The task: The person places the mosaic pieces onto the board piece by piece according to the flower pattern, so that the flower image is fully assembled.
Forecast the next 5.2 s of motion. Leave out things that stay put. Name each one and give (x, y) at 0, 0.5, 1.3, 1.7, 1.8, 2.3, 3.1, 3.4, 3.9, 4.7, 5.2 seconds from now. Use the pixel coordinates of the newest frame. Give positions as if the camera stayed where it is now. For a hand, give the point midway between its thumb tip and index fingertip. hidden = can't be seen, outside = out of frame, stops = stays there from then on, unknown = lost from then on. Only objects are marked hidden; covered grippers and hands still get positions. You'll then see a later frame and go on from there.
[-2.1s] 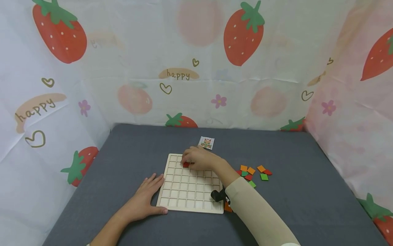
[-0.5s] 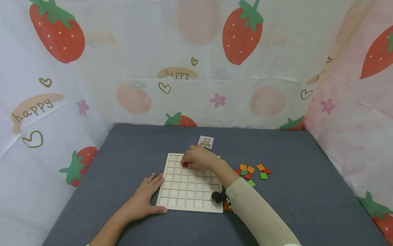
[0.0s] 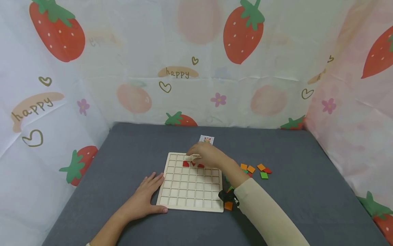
right hand: (188, 157) (202, 151) (229, 152) (236, 155) (236, 155) (237, 158) (237, 163) stops

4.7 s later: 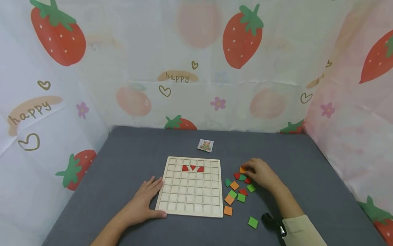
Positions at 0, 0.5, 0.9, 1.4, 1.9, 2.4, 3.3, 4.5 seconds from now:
orange square tile: (243, 169) (243, 170) (243, 170) (241, 167) (237, 164) (225, 165) (201, 168) (192, 175)
right hand: (237, 167) (237, 168) (237, 168) (236, 165) (232, 162) (221, 163) (199, 166) (189, 171)

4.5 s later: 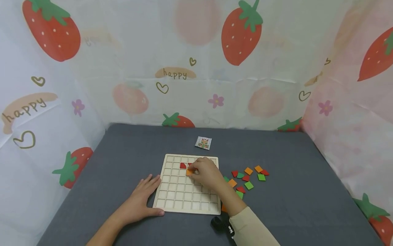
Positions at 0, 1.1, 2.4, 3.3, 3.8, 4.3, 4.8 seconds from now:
right hand: (187, 169) (188, 169) (192, 164) (226, 160) (238, 160) (241, 164) (242, 166)

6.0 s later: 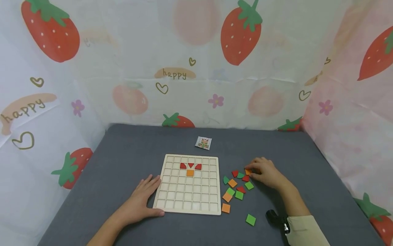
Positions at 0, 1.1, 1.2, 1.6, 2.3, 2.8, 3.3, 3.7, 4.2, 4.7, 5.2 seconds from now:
orange square tile: (248, 172) (245, 164) (244, 164) (237, 163) (217, 161) (204, 162) (193, 165) (187, 168) (182, 171) stops
right hand: (241, 169) (238, 162) (237, 162) (231, 161) (213, 159) (201, 161) (189, 163) (184, 165) (180, 166) stops

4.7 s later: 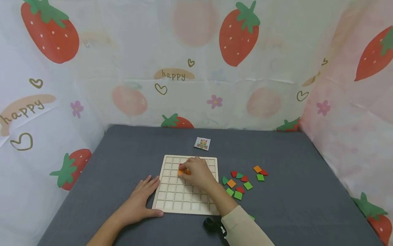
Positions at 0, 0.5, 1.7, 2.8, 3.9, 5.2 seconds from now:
right hand: (179, 169) (179, 169) (180, 166) (221, 156) (248, 159) (248, 166)

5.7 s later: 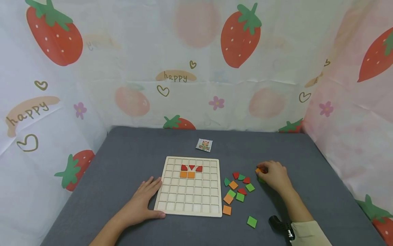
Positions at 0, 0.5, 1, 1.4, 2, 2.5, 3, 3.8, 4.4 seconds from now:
orange square tile: (259, 171) (256, 167) (244, 164) (233, 163) (209, 167) (199, 173) stops
right hand: (251, 167) (248, 164) (237, 161) (226, 161) (205, 165) (194, 170) stops

